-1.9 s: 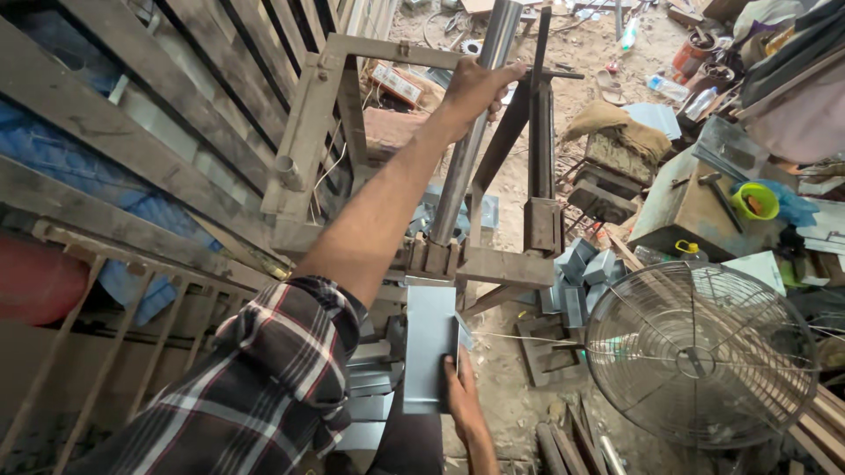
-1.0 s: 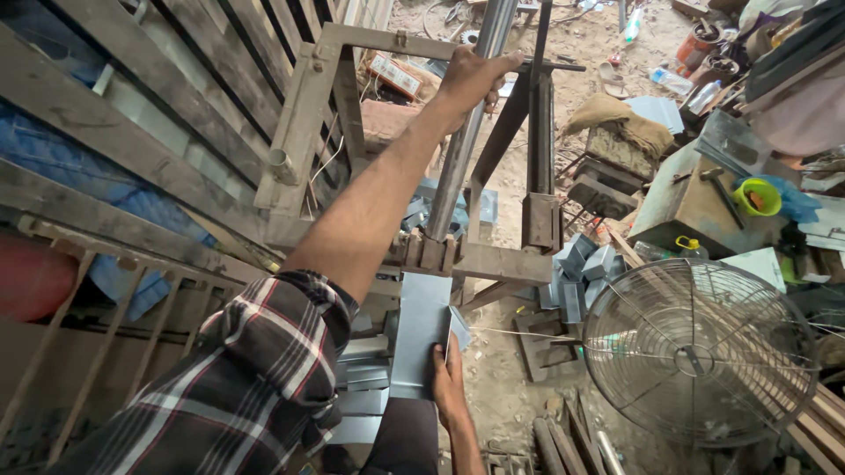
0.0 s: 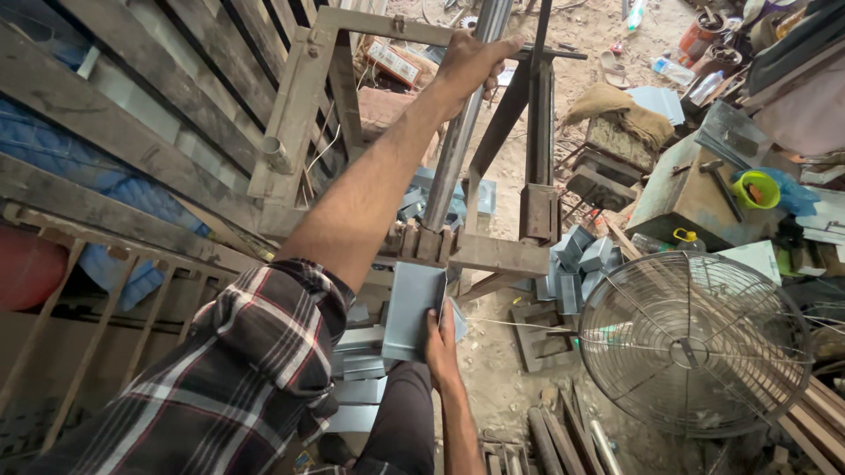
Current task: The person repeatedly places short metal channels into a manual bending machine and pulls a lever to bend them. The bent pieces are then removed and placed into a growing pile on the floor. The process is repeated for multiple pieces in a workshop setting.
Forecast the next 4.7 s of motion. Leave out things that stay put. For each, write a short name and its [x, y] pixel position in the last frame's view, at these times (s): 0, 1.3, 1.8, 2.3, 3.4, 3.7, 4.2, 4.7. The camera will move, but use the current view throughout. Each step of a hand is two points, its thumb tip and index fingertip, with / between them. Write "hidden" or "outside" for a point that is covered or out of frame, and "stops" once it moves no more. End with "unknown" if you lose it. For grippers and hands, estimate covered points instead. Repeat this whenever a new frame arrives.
steel pipe lever: [463, 116] [468, 115] [475, 110] [477, 161] [451, 309] [435, 342] stops
short grey metal channel: [413, 311] [417, 311] [416, 307] [415, 298] [373, 361] [373, 361] [405, 294] [410, 286]
left hand: [522, 41]/[505, 65] [529, 40]/[509, 63] [540, 51]/[521, 70] [528, 148]/[495, 162] [487, 305]/[486, 294] [471, 349]/[474, 338] [486, 361]/[465, 352] [484, 371]/[461, 362]
right hand: [433, 312]/[442, 295] [435, 309]/[441, 287] [433, 302]/[451, 281] [427, 284]/[469, 259] [538, 341]/[453, 318] [506, 399]/[432, 371] [417, 338]/[420, 305] [392, 313]/[392, 290]

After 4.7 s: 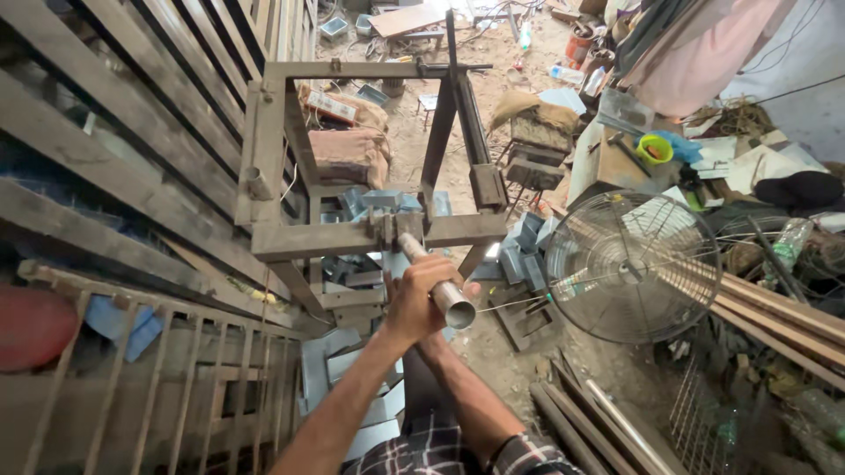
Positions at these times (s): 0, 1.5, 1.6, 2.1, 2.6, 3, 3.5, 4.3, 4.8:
steel pipe lever: [432, 274] [428, 148] [427, 142] [422, 141] [415, 141] [406, 144] [400, 129] [418, 197] [431, 307]
short grey metal channel: [397, 272] [405, 278] [404, 276] [404, 282] [451, 331] [453, 423] [505, 293] hidden hidden
left hand: [475, 288]/[456, 288] [461, 129]/[445, 145] [459, 121]/[446, 140] [453, 112]/[440, 132] [444, 110]/[428, 123] [431, 109]/[412, 108] [418, 95]/[404, 97] [451, 187]/[442, 183] [468, 324]/[452, 316]
right hand: [388, 297]/[383, 277] [395, 302]/[395, 300] [399, 307]/[395, 300] [398, 322]/[394, 313] [444, 349]/[460, 326] [448, 405]/[457, 400] [493, 298]/[507, 291] [457, 439]/[454, 445] [497, 430]/[491, 415]

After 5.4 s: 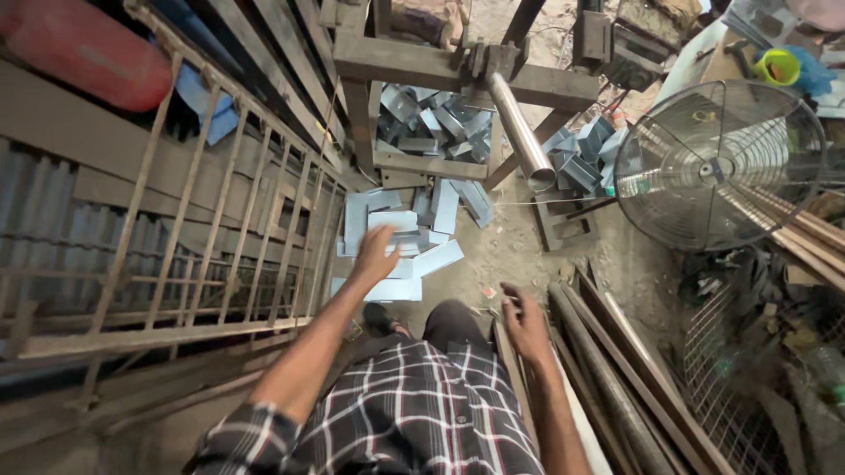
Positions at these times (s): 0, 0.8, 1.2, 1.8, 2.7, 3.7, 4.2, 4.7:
short grey metal channel: [391, 269] [391, 269] [391, 269] [380, 274] [397, 273] [448, 286] [488, 263] [554, 312]
short grey metal channel: [349, 288] [349, 288] [349, 288] [349, 288] [341, 292] [360, 307] [320, 279] [317, 273]
short grey metal channel: [392, 289] [392, 289] [392, 289] [390, 296] [398, 319] [449, 365] [417, 318] [335, 291]
left hand: [407, 242]/[405, 220] [351, 352]/[356, 347] [362, 316]/[351, 307] [363, 340]/[355, 347] [371, 348]/[357, 338] [384, 343]/[405, 304] [365, 310]/[358, 288] [353, 315]/[332, 307]
right hand: [506, 301]/[505, 286] [424, 341]/[418, 315] [401, 330]/[399, 293] [371, 312]/[368, 280] [379, 331]/[385, 279] [437, 312]/[431, 293] [505, 285]/[506, 272] [558, 321]/[558, 315]

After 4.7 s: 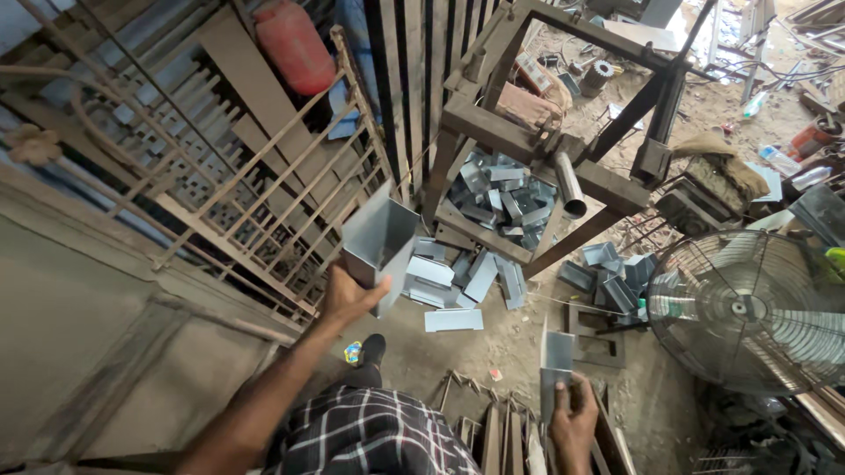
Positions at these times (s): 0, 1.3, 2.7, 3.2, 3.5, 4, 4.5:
short grey metal channel: [557, 376] [475, 126] [488, 133] stops
short grey metal channel: [376, 237] [272, 237] [378, 126] [388, 128] [400, 142] [408, 153] [402, 162]
short grey metal channel: [383, 257] [348, 260] [435, 156] [429, 146] [420, 140] [413, 133] [407, 151]
left hand: [389, 281]/[374, 272] [291, 233]/[296, 243] [378, 130]/[396, 134] [392, 132]/[413, 142] [401, 141]/[417, 151] [405, 148]/[417, 166] [401, 153]/[411, 165]
right hand: [559, 384]/[560, 379] [462, 138]/[452, 120] [492, 202]/[483, 211] [484, 189]/[475, 197] [471, 179]/[464, 194] [463, 165]/[453, 177] [469, 178]/[460, 187]

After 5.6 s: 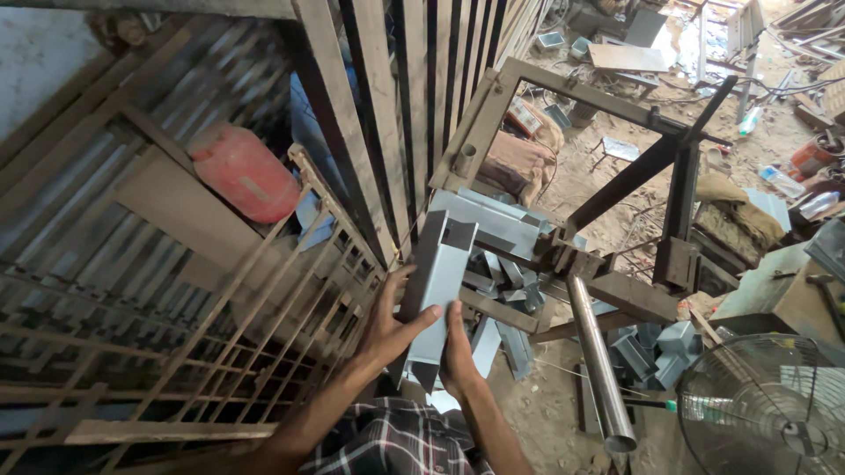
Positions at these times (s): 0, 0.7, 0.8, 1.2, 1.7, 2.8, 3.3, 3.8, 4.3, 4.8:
short grey metal channel: [422, 293] [403, 300] [403, 301] [418, 319] [418, 324] [505, 209] [494, 218] [523, 209] stops
short grey metal channel: [444, 301] [452, 314] [452, 315] [463, 317] [462, 324] [504, 412] [584, 441] [608, 436] [603, 423] [602, 423]
left hand: [436, 313]/[412, 265] [392, 301]/[398, 285] [391, 303]/[393, 283] [414, 324]/[406, 293] [418, 323]/[397, 297] [499, 186]/[480, 195] [491, 195]/[481, 186] [566, 375]/[586, 305] [622, 393]/[605, 380] [620, 385]/[609, 378]
right hand: [457, 303]/[435, 287] [466, 304]/[435, 307] [469, 304]/[435, 308] [477, 305]/[442, 307] [476, 310]/[443, 314] [528, 414]/[509, 405] [613, 442]/[586, 436] [642, 443]/[612, 433] [624, 434]/[601, 427] [623, 435]/[602, 429]

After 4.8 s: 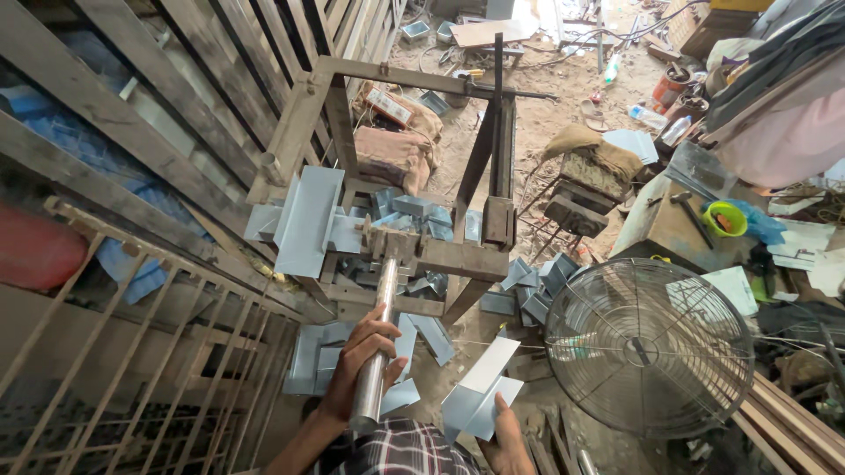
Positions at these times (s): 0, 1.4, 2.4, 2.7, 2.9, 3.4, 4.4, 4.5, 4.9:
steel pipe lever: [376, 343] [419, 132] [422, 126] stops
short grey metal channel: [482, 389] [395, 337] [391, 327] [388, 322] [388, 321] [386, 316] stops
left hand: [406, 358]/[389, 356] [458, 92]/[443, 117] [463, 79]/[448, 105] [465, 76]/[450, 102] stops
right hand: [499, 395]/[485, 395] [413, 346]/[421, 325] [406, 336]/[416, 318] [405, 328]/[414, 308] [406, 325]/[414, 306] [403, 315]/[413, 299] [408, 310]/[416, 291] stops

